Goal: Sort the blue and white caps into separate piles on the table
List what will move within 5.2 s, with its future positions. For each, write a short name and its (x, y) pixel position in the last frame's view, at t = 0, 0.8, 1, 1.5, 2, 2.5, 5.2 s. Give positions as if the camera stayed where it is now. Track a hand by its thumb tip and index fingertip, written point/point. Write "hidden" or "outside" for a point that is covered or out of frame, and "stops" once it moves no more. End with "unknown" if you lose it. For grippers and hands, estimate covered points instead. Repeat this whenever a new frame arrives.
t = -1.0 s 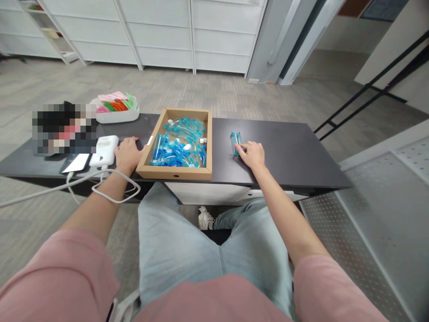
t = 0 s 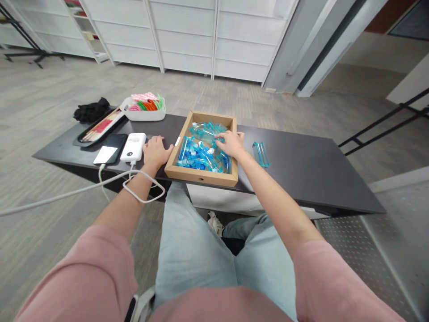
long straight translucent blue track piece: hidden (279, 153) (274, 153) stops
right hand: (216, 140)/(213, 139) (279, 160)/(276, 159) (274, 163)/(271, 160) (272, 165)/(267, 160) (221, 158)/(219, 151) (205, 162)/(206, 158) (320, 151)/(319, 151)

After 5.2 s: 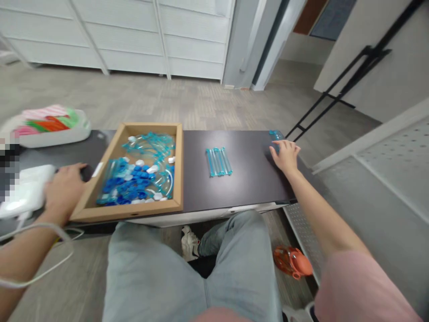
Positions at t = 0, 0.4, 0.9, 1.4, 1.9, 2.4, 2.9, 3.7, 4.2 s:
long straight translucent blue track piece: (210, 163) (210, 163) (210, 163) (210, 163) (210, 163) (206, 164) (239, 143) (229, 142) (229, 142)
long straight translucent blue track piece: (219, 162) (219, 162) (219, 162) (219, 162) (219, 162) (214, 162) (245, 142) (235, 142) (235, 142)
long straight translucent blue track piece: (226, 161) (226, 161) (226, 161) (226, 161) (226, 161) (221, 159) (251, 141) (241, 142) (241, 142)
long straight translucent blue track piece: (111, 179) (111, 179) (103, 168) (193, 139) (240, 156) (228, 158) (256, 140) (247, 142) (247, 142)
left hand: (100, 170)/(94, 162) (96, 172)/(91, 163) (98, 171)/(93, 162) (98, 171)/(87, 165) (97, 171)/(86, 165) (96, 170)/(86, 165) (99, 169)/(85, 165) (97, 172)/(88, 164) (98, 171)/(89, 164)
right hand: (269, 145)/(269, 144) (166, 169)/(163, 165) (100, 185)/(113, 174) (193, 161)/(197, 146) (239, 163)/(237, 160) (221, 173)/(219, 162) (246, 151)/(246, 147) (170, 157)/(168, 153) (156, 139)/(154, 140)

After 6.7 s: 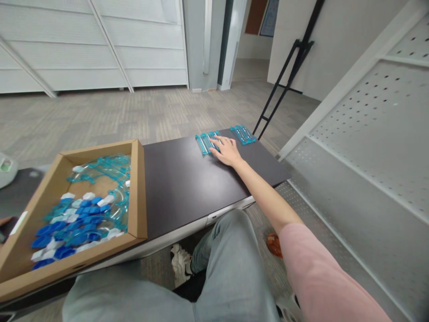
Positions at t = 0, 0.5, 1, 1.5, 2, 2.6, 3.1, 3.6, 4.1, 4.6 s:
long straight translucent blue track piece: (202, 145) (208, 141) stops
long straight translucent blue track piece: (208, 142) (214, 140) (217, 137) stops
long straight translucent blue track piece: (213, 140) (218, 138) (222, 135) stops
long straight translucent blue track piece: (218, 138) (223, 136) (228, 135) stops
long straight translucent blue track piece: hidden hidden hidden hidden (92, 178) (167, 138) (196, 142) (202, 141) (202, 141) (191, 147)
right hand: (213, 148)/(210, 141) (213, 148)/(213, 142) (215, 147)/(217, 140) (155, 155)/(155, 153) (120, 168)/(121, 165) (180, 145)/(180, 138) (202, 148)/(203, 143) (205, 146)/(207, 141) (204, 145)/(207, 140) (183, 142)/(182, 139)

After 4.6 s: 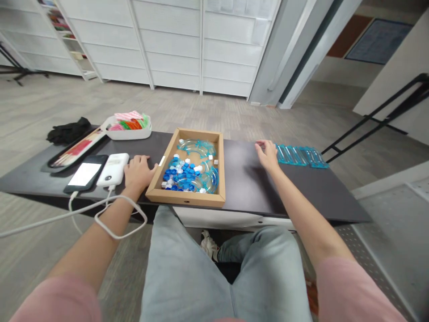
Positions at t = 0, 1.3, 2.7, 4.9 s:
curved translucent blue track piece: hidden hidden (223, 154) (340, 183)
left hand: (155, 164)/(148, 159) (157, 164)/(151, 158) (156, 164)/(150, 158) (165, 175)/(159, 167)
right hand: (256, 146)/(254, 144) (200, 131)/(208, 147) (228, 156)/(219, 150) (316, 193)/(313, 189)

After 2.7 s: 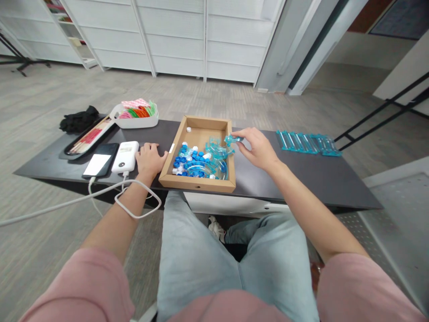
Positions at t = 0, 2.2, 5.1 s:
curved translucent blue track piece: (233, 140) (353, 171) (348, 169)
left hand: (164, 152)/(158, 146) (173, 162)/(168, 155) unknown
right hand: (238, 143)/(228, 137) (326, 180)/(323, 176) (329, 174)/(334, 169)

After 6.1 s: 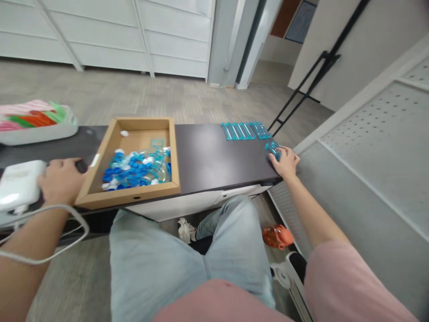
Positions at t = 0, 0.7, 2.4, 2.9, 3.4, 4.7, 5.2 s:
curved translucent blue track piece: hidden (155, 169) (247, 149) (264, 148) hidden (268, 150) (268, 150)
curved translucent blue track piece: hidden hidden hidden hidden hidden (219, 146) (256, 150)
left hand: (110, 165)/(111, 161) (90, 165)/(83, 159) unknown
right hand: (271, 154)/(271, 150) (153, 178)/(157, 168) (245, 155)/(241, 151) (264, 152)/(259, 151) (259, 149)/(255, 147) (222, 152)/(218, 148) (251, 159)/(253, 153)

